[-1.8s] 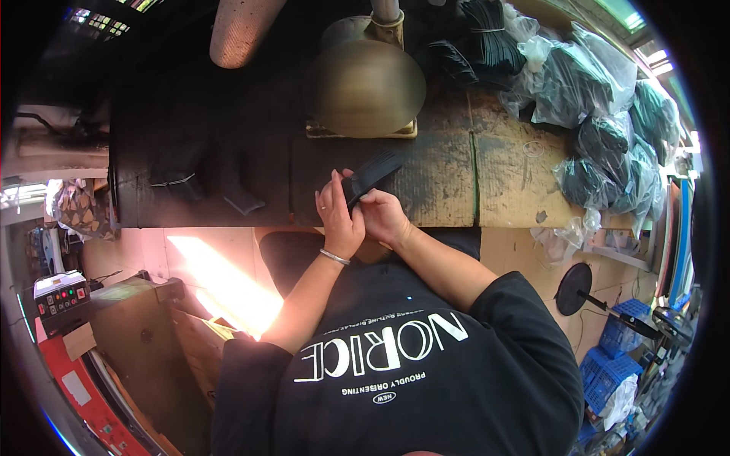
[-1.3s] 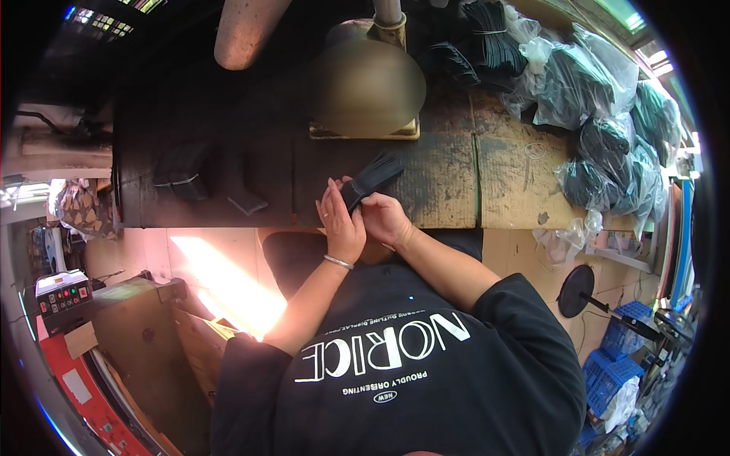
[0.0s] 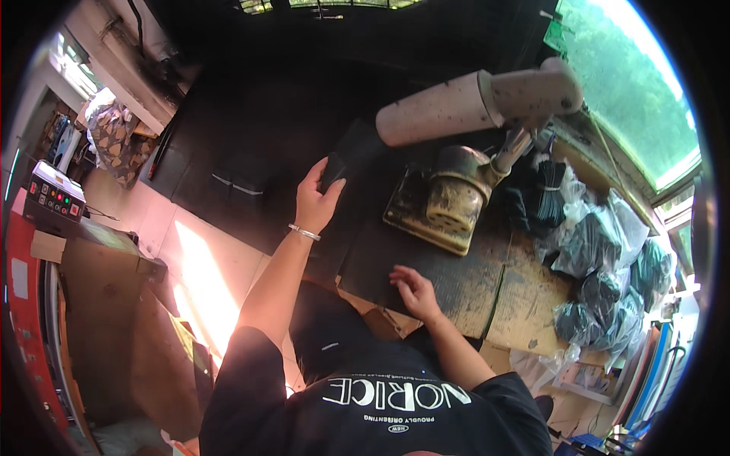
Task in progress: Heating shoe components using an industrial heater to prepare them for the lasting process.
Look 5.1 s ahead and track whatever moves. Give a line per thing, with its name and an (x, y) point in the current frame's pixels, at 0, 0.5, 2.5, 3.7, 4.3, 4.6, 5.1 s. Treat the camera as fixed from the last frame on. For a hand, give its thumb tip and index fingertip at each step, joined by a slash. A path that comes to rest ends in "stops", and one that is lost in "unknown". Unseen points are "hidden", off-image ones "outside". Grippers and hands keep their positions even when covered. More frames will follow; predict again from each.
stack of black shoe components: (348, 154) (378, 126) (342, 148) (374, 140) (368, 146) (361, 152) (353, 164)
left hand: (341, 182)/(331, 159) (377, 148)/(368, 121) (336, 180)/(324, 154) (379, 155)/(370, 129) (365, 169)/(356, 142) (353, 177)/(343, 150) (343, 190)/(331, 161)

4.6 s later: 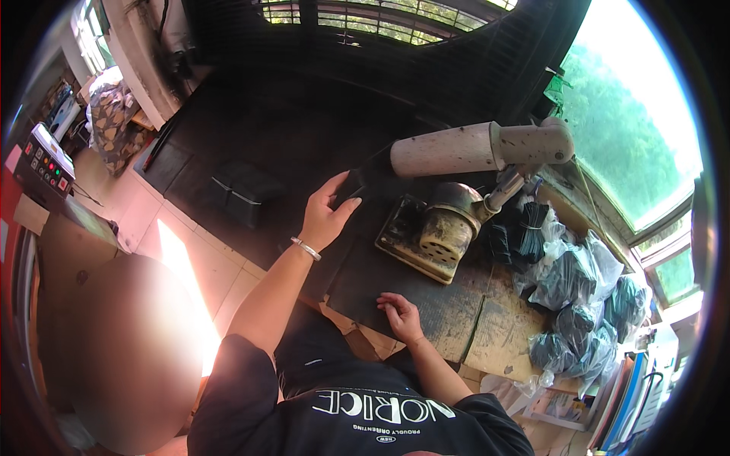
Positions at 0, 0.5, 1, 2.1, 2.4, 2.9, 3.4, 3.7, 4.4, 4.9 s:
stack of black shoe components: (367, 179) (359, 189) (375, 176) (376, 182) (372, 190) (354, 210) (350, 201) (349, 174) (357, 177) (358, 192)
left hand: (357, 201)/(351, 175) (347, 212)/(338, 184) (368, 195)/(364, 169) (365, 200)/(362, 174) (357, 210)/(352, 182) (340, 228)/(335, 198) (327, 225)/(333, 209) (329, 193)/(335, 180) (335, 203)/(345, 190) (337, 212)/(346, 197)
right hand: (388, 305)/(383, 296) (388, 304)/(384, 296) (387, 305)/(383, 297) (388, 305)/(383, 297) (388, 304)/(383, 296) (386, 294)/(383, 270) (351, 222)/(346, 210) (349, 188)/(346, 172) (357, 202)/(354, 186) (359, 217)/(356, 204)

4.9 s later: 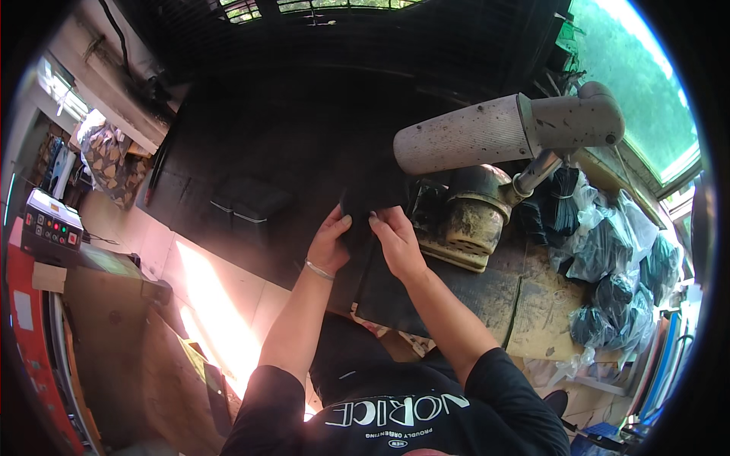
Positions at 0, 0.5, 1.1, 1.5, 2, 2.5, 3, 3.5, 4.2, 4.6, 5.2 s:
stack of black shoe components: (367, 192) (376, 203) (369, 259) (308, 256) (311, 256) (305, 290) (377, 288) (449, 286) (456, 283) (453, 279) (463, 292)
left hand: (348, 219)/(355, 198) (351, 227)/(359, 205) (359, 287)/(353, 263) (305, 263)/(299, 253) (300, 250)/(306, 250) (293, 295)/(300, 294) (367, 310)/(359, 282) (453, 310)/(445, 258) (457, 302)/(450, 260) (454, 300)/(458, 273) (461, 300)/(464, 271)
right hand: (373, 221)/(367, 206) (378, 231)/(372, 208) (373, 273)/(367, 252) (307, 247)/(305, 242) (310, 249)/(316, 257) (301, 291)/(310, 296) (377, 325)/(375, 291) (460, 309)/(465, 269) (467, 303)/(477, 269) unknown

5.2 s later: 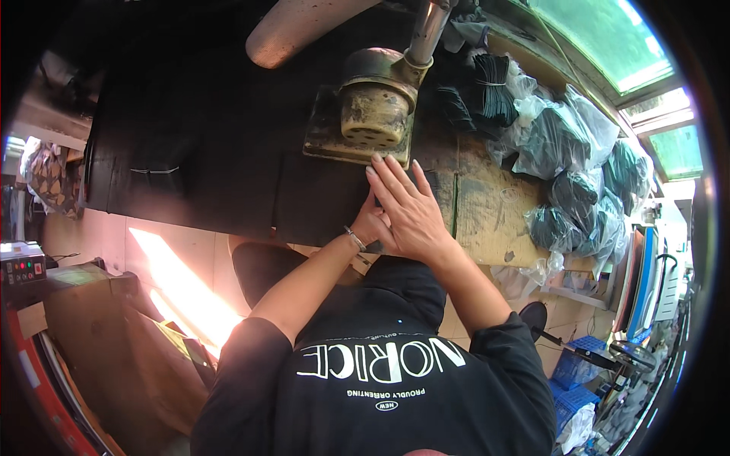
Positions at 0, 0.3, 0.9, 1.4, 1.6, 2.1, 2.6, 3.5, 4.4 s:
stack of black shoe components: (388, 196) (389, 195) (392, 186) (391, 189) (384, 204) (385, 191) (382, 194) (378, 224) (356, 196)
white rubber band: hidden hidden hidden hidden hidden hidden hidden (390, 201) (382, 218)
left hand: (394, 208)/(390, 176) (396, 210)/(390, 174) (400, 207)/(391, 174) (392, 214)/(386, 181) (389, 227)/(386, 198) (385, 217)/(384, 180) (380, 220)/(377, 180) (341, 227)/(369, 205) (355, 220)/(340, 181)
right hand: (383, 212)/(376, 171) (371, 212)/(372, 170) (400, 189)/(399, 161) (406, 213)/(407, 168) (403, 226)/(401, 184) (394, 216)/(405, 178) (397, 222)/(402, 183) (399, 202)/(398, 203) (397, 276)/(378, 241)

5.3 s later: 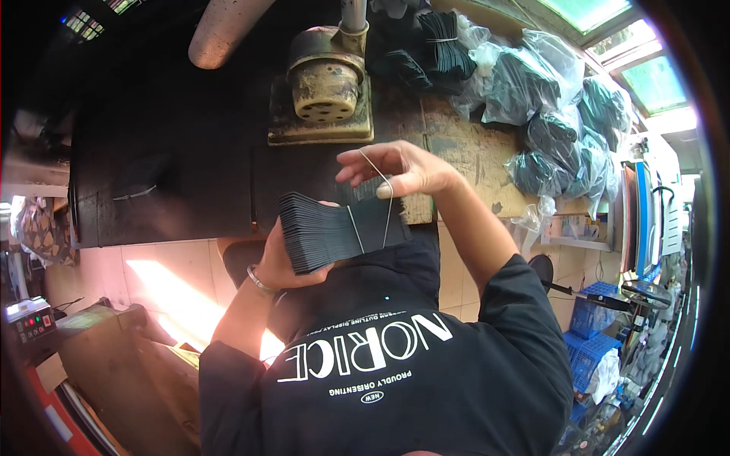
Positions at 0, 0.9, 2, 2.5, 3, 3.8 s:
stack of black shoe components: (340, 230) (292, 176) (303, 186) (132, 185) (115, 197) (122, 197)
white rubber band: (374, 199) (313, 184) (274, 215) (119, 201) (106, 208) (111, 207)
left hand: (331, 263)/(322, 211) (281, 196)/(259, 172) (297, 231)/(267, 189) (129, 197)/(110, 199) (115, 206)/(96, 212) (111, 220)/(105, 217)
right hand: (382, 194)/(343, 161) (351, 215)/(335, 214) (292, 224)/(278, 207) (301, 225)/(282, 209) (305, 227)/(288, 212) (302, 216)/(288, 204)

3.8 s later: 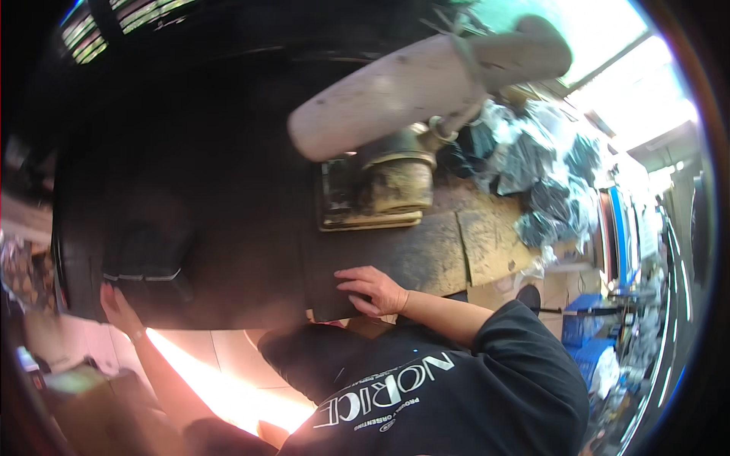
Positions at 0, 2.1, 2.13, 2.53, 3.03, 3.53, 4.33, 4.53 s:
fanned bundle of black shoe components: hidden (461, 243) (455, 245) (435, 270) (410, 268) (382, 270) (394, 266) (420, 273)
white rubber band: hidden (458, 252) (454, 255) (434, 257) (429, 252) (398, 261) (418, 264) (427, 262)
left hand: (114, 293)/(104, 287) (479, 320)/(454, 250) (464, 314)/(437, 251) (408, 310)/(434, 271) (416, 302)/(403, 251) (386, 304)/(353, 249) (397, 299)/(378, 239) (416, 303)/(401, 240)
right hand: (357, 297)/(345, 288) (468, 257)/(442, 240) (463, 262)/(438, 245) (438, 253)/(415, 273) (442, 258)/(413, 276) (406, 291)/(402, 272) (429, 258)/(421, 266) (434, 244)/(430, 245)

